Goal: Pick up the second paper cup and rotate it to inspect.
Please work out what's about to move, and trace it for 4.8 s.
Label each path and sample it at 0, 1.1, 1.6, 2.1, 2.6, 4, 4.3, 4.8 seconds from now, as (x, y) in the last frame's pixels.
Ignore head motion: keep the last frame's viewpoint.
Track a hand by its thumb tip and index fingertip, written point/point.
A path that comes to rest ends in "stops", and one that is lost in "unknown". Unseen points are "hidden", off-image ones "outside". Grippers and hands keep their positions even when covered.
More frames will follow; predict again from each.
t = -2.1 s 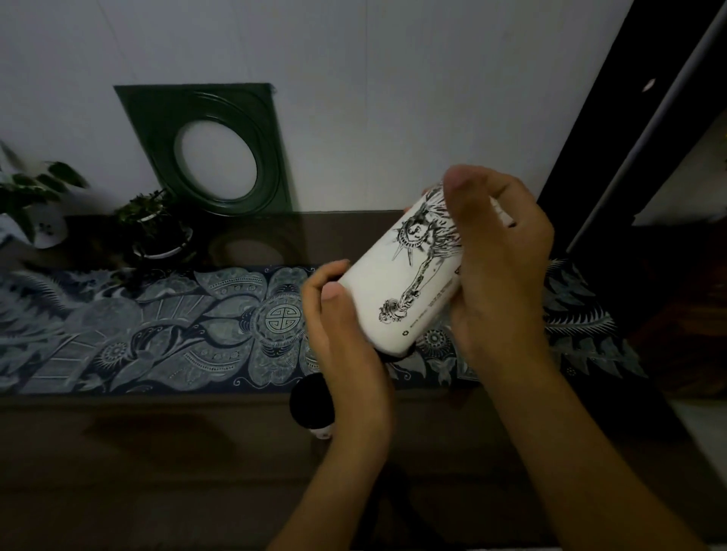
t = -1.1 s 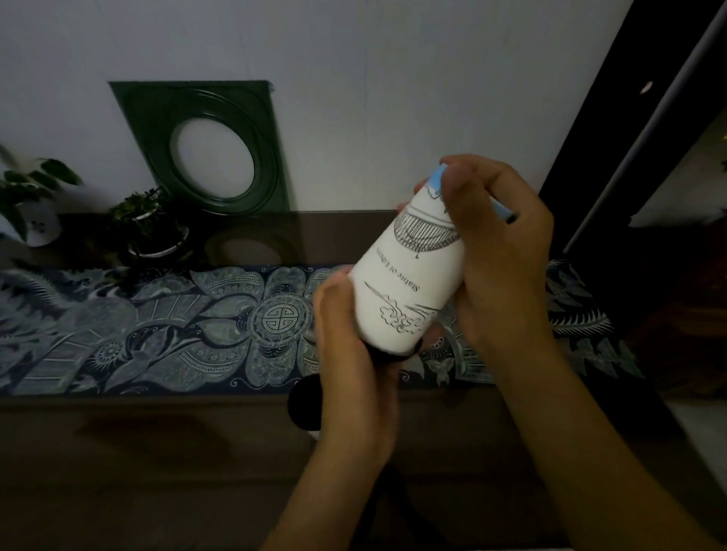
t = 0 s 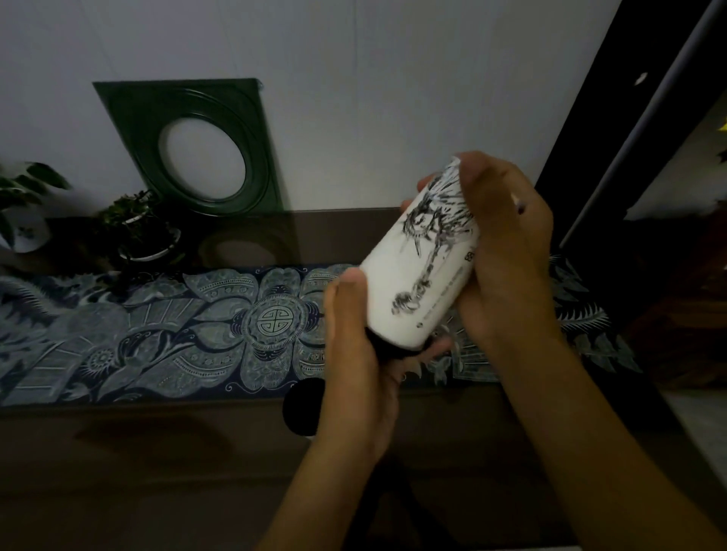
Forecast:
white printed paper cup with black lid: (432, 256) (441, 255) (438, 264) (440, 280) (451, 285) (482, 339) (461, 381) (444, 400)
left hand: (360, 267)/(391, 262) (361, 269)/(402, 259) (365, 266)/(445, 274) (373, 272)/(446, 291) (384, 277)/(458, 293) (433, 339)/(440, 331) (422, 381)/(435, 372) (416, 394)/(425, 397)
right hand: (451, 165)/(446, 173) (481, 175)/(467, 161) (454, 193)/(454, 158) (477, 199)/(454, 169) (514, 213)/(463, 178) (477, 376)/(492, 313) (486, 370)/(469, 348) (460, 388)/(446, 390)

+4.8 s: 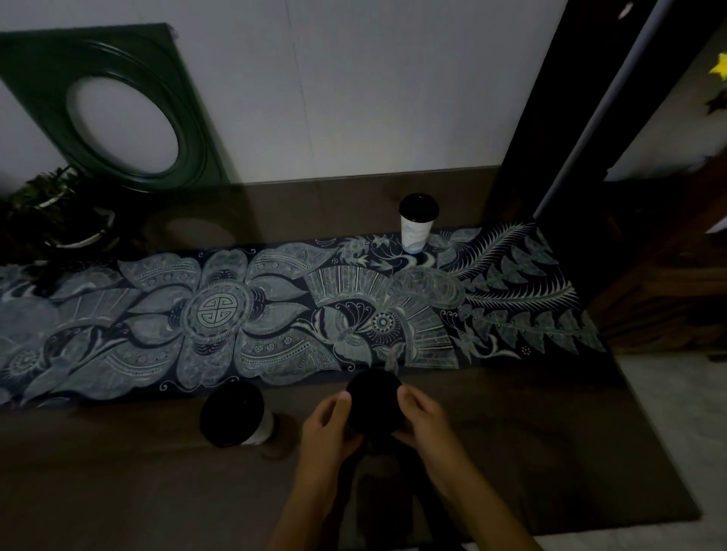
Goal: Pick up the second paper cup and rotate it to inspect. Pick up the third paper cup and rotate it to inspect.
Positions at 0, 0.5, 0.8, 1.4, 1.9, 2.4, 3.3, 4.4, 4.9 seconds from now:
white printed paper cup with black lid: (417, 223) (417, 223) (417, 223) (417, 223) (417, 223) (417, 223) (446, 210) (695, 295) (713, 299)
left hand: (348, 396)/(359, 397) (345, 400)/(356, 403) (341, 376)/(328, 358) (429, 232)/(375, 157) (448, 230)/(408, 200) (441, 215)/(419, 186) (434, 176)/(432, 176) (593, 239)/(615, 227) (639, 230)/(638, 221)
right hand: (395, 388)/(382, 389) (391, 392)/(383, 390) (401, 364)/(411, 342) (468, 228)/(510, 143) (477, 240)/(504, 203) (426, 239)/(446, 217) (451, 239)/(453, 196) outside/(717, 225) outside/(692, 256)

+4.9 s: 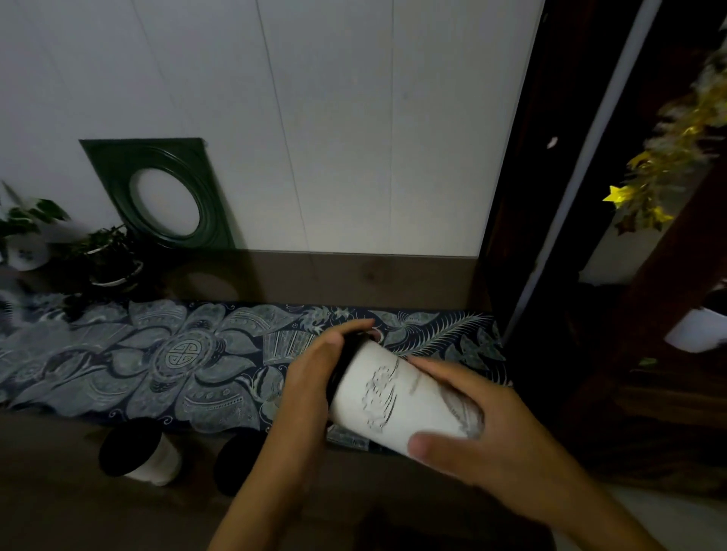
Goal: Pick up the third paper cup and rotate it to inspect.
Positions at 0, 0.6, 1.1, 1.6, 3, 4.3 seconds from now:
white printed paper cup with black lid: (403, 400) (431, 390) (432, 380) (427, 381) (403, 407) (401, 410)
left hand: (344, 332)/(376, 326) (345, 319)/(382, 314) (343, 312)/(390, 313) (353, 310)/(385, 319) (327, 340)/(363, 337) (340, 348)/(371, 341)
right hand: (412, 442)/(409, 361) (452, 389)/(434, 356) (450, 416)/(442, 335) (442, 449)/(433, 340) (416, 454)/(405, 360) (414, 472)/(403, 372)

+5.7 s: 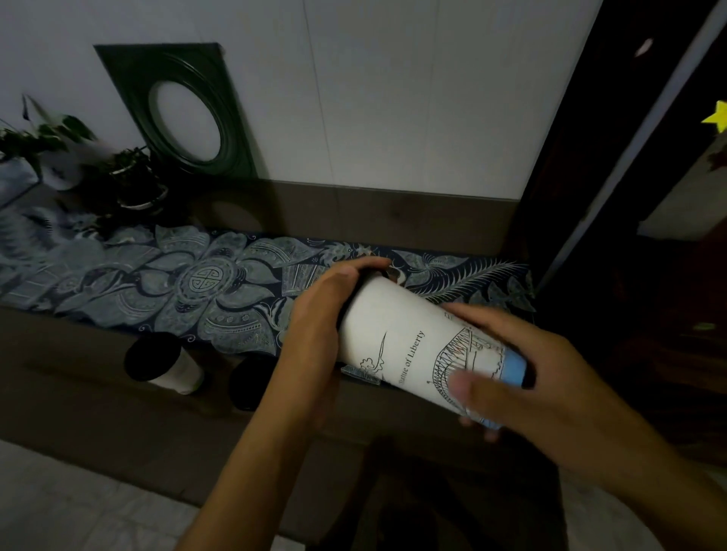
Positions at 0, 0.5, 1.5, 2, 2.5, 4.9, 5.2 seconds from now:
white printed paper cup with black lid: (426, 348) (436, 345) (448, 327) (470, 272) (472, 255) (513, 240) (515, 231)
left hand: (348, 271)/(388, 263) (363, 271)/(395, 254) (356, 269)/(391, 241) (389, 271)/(450, 273) (378, 255)/(460, 268) (391, 242)/(424, 216) (384, 240)/(460, 243)
right hand: (443, 387)/(434, 310) (474, 378)/(449, 314) (471, 337)/(472, 297) (486, 207)/(498, 160) (473, 188)/(509, 121) (589, 140)/(585, 132) (574, 140)/(565, 90)

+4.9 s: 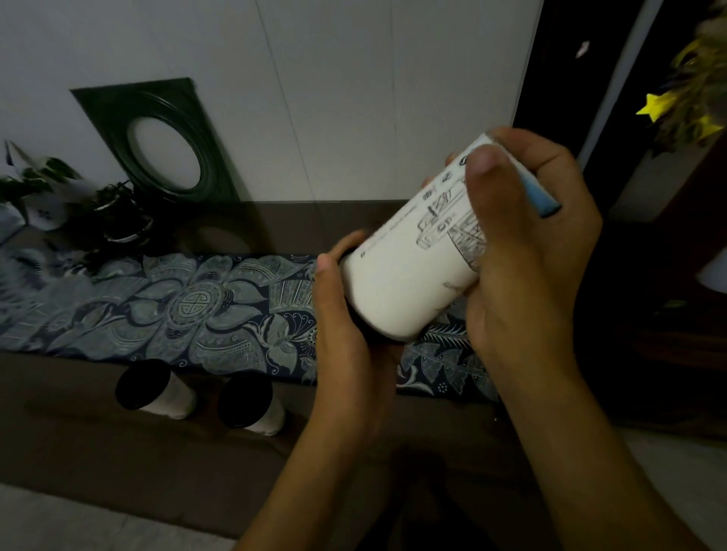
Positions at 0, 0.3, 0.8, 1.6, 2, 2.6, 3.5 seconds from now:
white printed paper cup with black lid: (437, 241) (437, 233) (440, 230) (410, 252) (419, 265) (412, 261) (388, 357)
left hand: (331, 253)/(365, 226) (330, 251)/(406, 247) (341, 240)/(416, 241) (354, 262)/(350, 238) (355, 264)/(360, 244) (381, 287)/(354, 249) (351, 349)/(366, 340)
right hand: (475, 152)/(488, 141) (436, 158)/(453, 110) (462, 158)/(471, 105) (449, 193)/(454, 168) (446, 200)/(452, 178) (464, 209)/(458, 188) (408, 359)/(402, 330)

